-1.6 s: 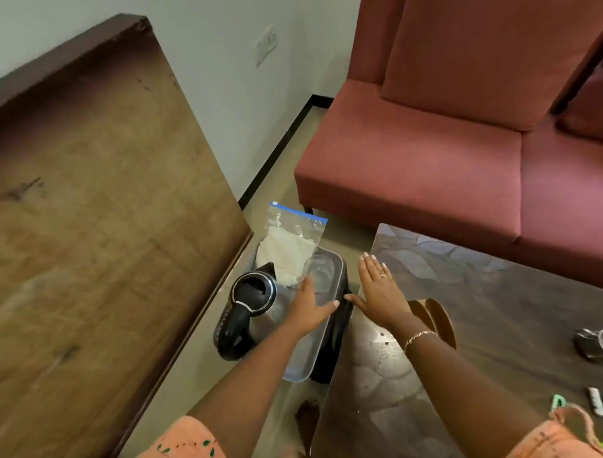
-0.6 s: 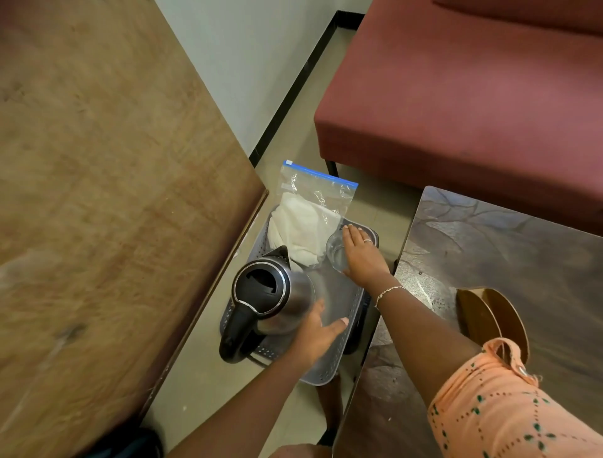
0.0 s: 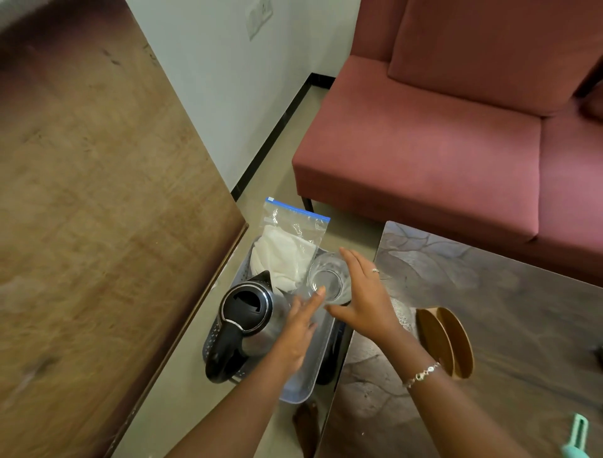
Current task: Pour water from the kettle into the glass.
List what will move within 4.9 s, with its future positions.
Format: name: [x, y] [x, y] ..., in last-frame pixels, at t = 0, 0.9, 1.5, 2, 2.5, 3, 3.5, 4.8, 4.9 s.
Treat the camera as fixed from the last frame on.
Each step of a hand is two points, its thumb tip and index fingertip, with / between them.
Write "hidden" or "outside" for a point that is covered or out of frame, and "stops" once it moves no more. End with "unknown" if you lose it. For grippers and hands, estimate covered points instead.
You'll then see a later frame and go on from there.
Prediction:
clear drinking glass: [329, 280] [375, 345] [389, 364] [419, 369] [537, 429] outside outside outside outside
steel electric kettle: [252, 319] [252, 319] [256, 320] [262, 322] [311, 322] [445, 357] outside outside outside
left hand: [331, 289]/[307, 289] [328, 361]/[300, 311] [244, 366]/[228, 355] [236, 371]/[233, 351] [257, 357]/[266, 340] [435, 333]/[485, 326] unknown
right hand: [324, 302]/[339, 247] [346, 378]/[393, 308] [358, 411]/[403, 321] [388, 415]/[429, 327] outside/[535, 366] outside outside outside outside

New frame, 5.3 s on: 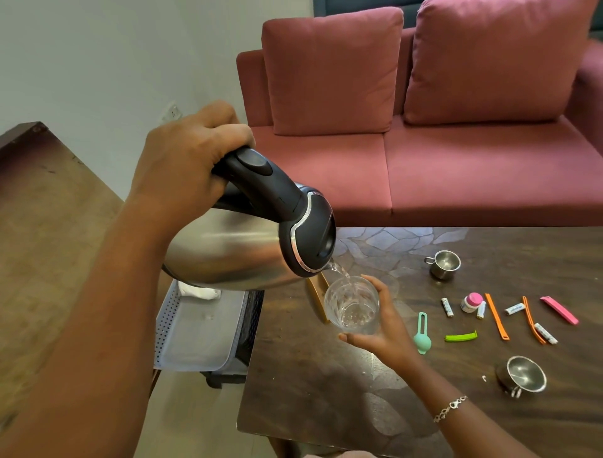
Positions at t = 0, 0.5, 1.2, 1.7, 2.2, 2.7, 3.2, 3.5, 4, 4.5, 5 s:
steel electric kettle: [251, 232] [250, 237] [250, 235] [252, 233] [253, 230] [252, 226] [247, 222] [244, 223] [241, 220] stops
left hand: [231, 156]/[244, 150] [228, 160]/[242, 152] [229, 157]/[240, 151] [229, 156]/[244, 149] [233, 152]/[247, 144] [230, 146]/[248, 138] [235, 137]/[244, 131] [233, 136]/[241, 132] [238, 134]/[239, 126] stops

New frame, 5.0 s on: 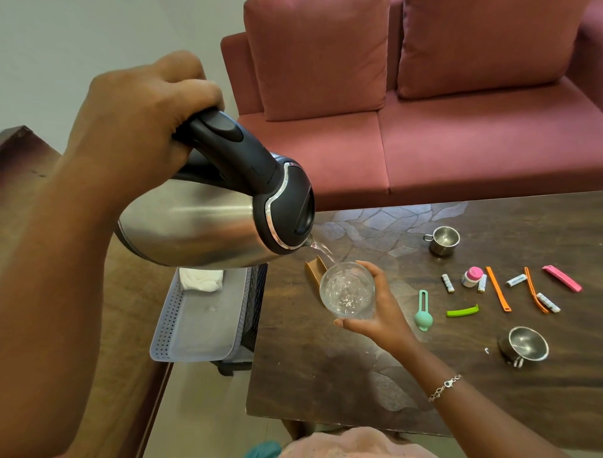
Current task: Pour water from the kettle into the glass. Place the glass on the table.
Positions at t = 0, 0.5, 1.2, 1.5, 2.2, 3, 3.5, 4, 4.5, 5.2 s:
clear drinking glass: [348, 291] [349, 293] [352, 294] [349, 293] [341, 285] [318, 277] [261, 271] [215, 268] [185, 268] [186, 261]
steel electric kettle: [218, 206] [217, 204] [218, 204] [215, 202] [217, 209] [212, 253] [175, 283] [165, 296] [174, 301] [180, 312]
left hand: [204, 113]/[208, 107] [204, 110]/[208, 104] [207, 109]/[210, 100] [201, 106]/[206, 93] [181, 119]/[192, 109] [142, 208]/[146, 196] [105, 266]/[107, 253] [115, 305]/[112, 299] [139, 314]/[134, 307] [160, 334]/[148, 336]
right hand: [334, 323]/[352, 266] [335, 324]/[353, 266] [336, 326]/[355, 270] [335, 325]/[353, 268] [326, 318]/[344, 259] [301, 313]/[320, 253] [247, 306]/[265, 247] [197, 303]/[223, 244] [168, 306]/[194, 246] [165, 297]/[199, 239]

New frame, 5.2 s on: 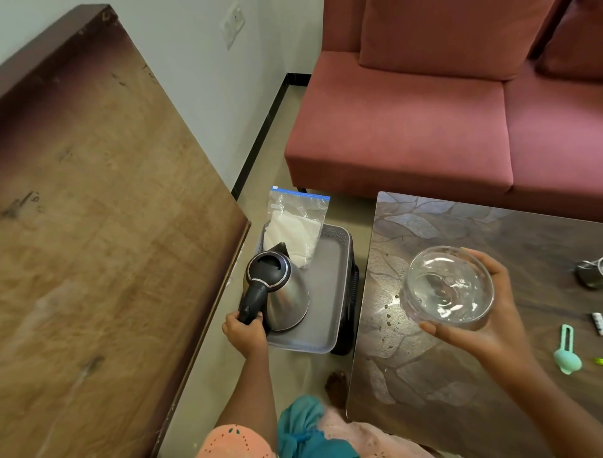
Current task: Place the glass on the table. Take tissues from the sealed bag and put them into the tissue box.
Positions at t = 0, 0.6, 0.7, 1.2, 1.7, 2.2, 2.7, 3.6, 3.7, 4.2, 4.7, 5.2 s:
clear drinking glass: [448, 288] [447, 289] [448, 289] [461, 291] [555, 306] outside [593, 308] [540, 284] [537, 286] stops
left hand: [265, 317]/[249, 315] [271, 319]/[247, 319] [274, 317]/[240, 321] [351, 248]/[332, 251] [561, 297]/[524, 296] outside/[580, 307] outside/[580, 288] [562, 330]/[540, 279] [560, 329]/[540, 279] [554, 325]/[533, 277] [500, 321]/[485, 273] [382, 277]/[366, 238]
right hand: [425, 342]/[453, 252] [427, 337]/[456, 255] [429, 335]/[456, 256] [441, 332]/[475, 259] [559, 348]/[587, 272] outside outside [551, 297]/[557, 264] [550, 299]/[556, 266] [552, 290]/[565, 259] [556, 339]/[557, 303] [433, 277]/[435, 252]

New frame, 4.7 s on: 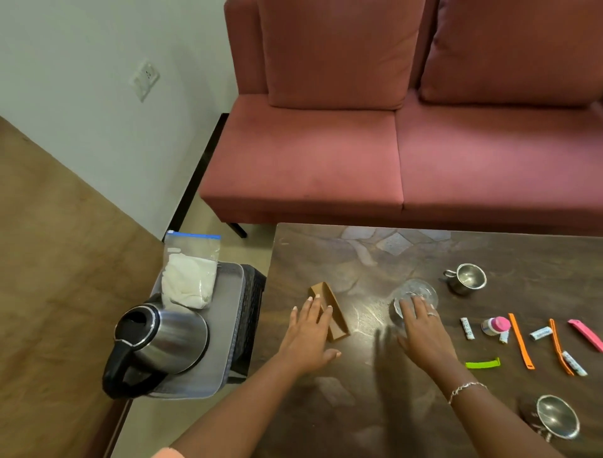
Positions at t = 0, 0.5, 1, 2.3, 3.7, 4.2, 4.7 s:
zip bag of tissues: [190, 271] [190, 271] [190, 271] [180, 272] [369, 300] [377, 327] [399, 285]
left hand: [339, 344]/[330, 298] [233, 315]/[221, 278] [187, 286]/[175, 260] [135, 232]/[151, 246] [380, 281]/[366, 255] [385, 283]/[365, 283] [334, 281]/[321, 288]
right hand: [403, 352]/[406, 317] [286, 307]/[292, 282] [218, 273]/[230, 259] [178, 256]/[177, 258] [371, 265]/[372, 269] [383, 278]/[385, 287] [465, 226]/[478, 238]

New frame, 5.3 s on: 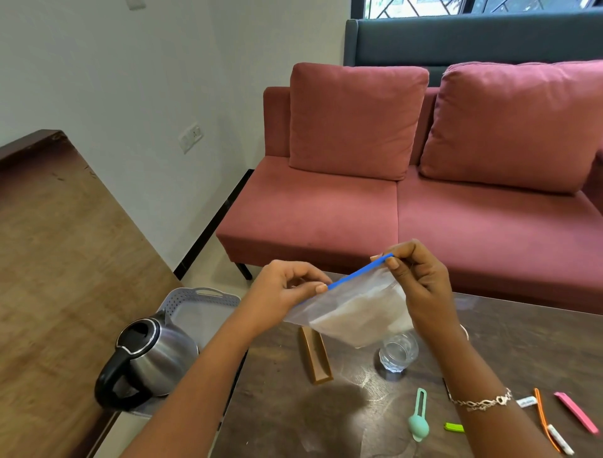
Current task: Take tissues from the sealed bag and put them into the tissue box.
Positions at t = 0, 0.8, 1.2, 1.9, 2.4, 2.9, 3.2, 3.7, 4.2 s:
zip bag of tissues: [356, 307] [353, 329] [356, 320] [355, 318] [339, 336] [329, 349] [327, 342] [326, 328] [328, 328]
left hand: [328, 287]/[334, 286] [330, 298]/[340, 300] [334, 304]/[340, 302] [336, 297]/[343, 300] [327, 299]/[330, 307] [325, 307]/[325, 314] [301, 296]/[300, 304] [296, 303]/[309, 291] [313, 312]/[339, 284]
right hand: [385, 254]/[380, 258] [376, 261]/[376, 272] [363, 265]/[361, 274] [356, 266]/[358, 276] [344, 293]/[345, 294] [334, 309]/[326, 321] [343, 313]/[338, 324] [362, 314]/[363, 325] [344, 315]/[343, 309]

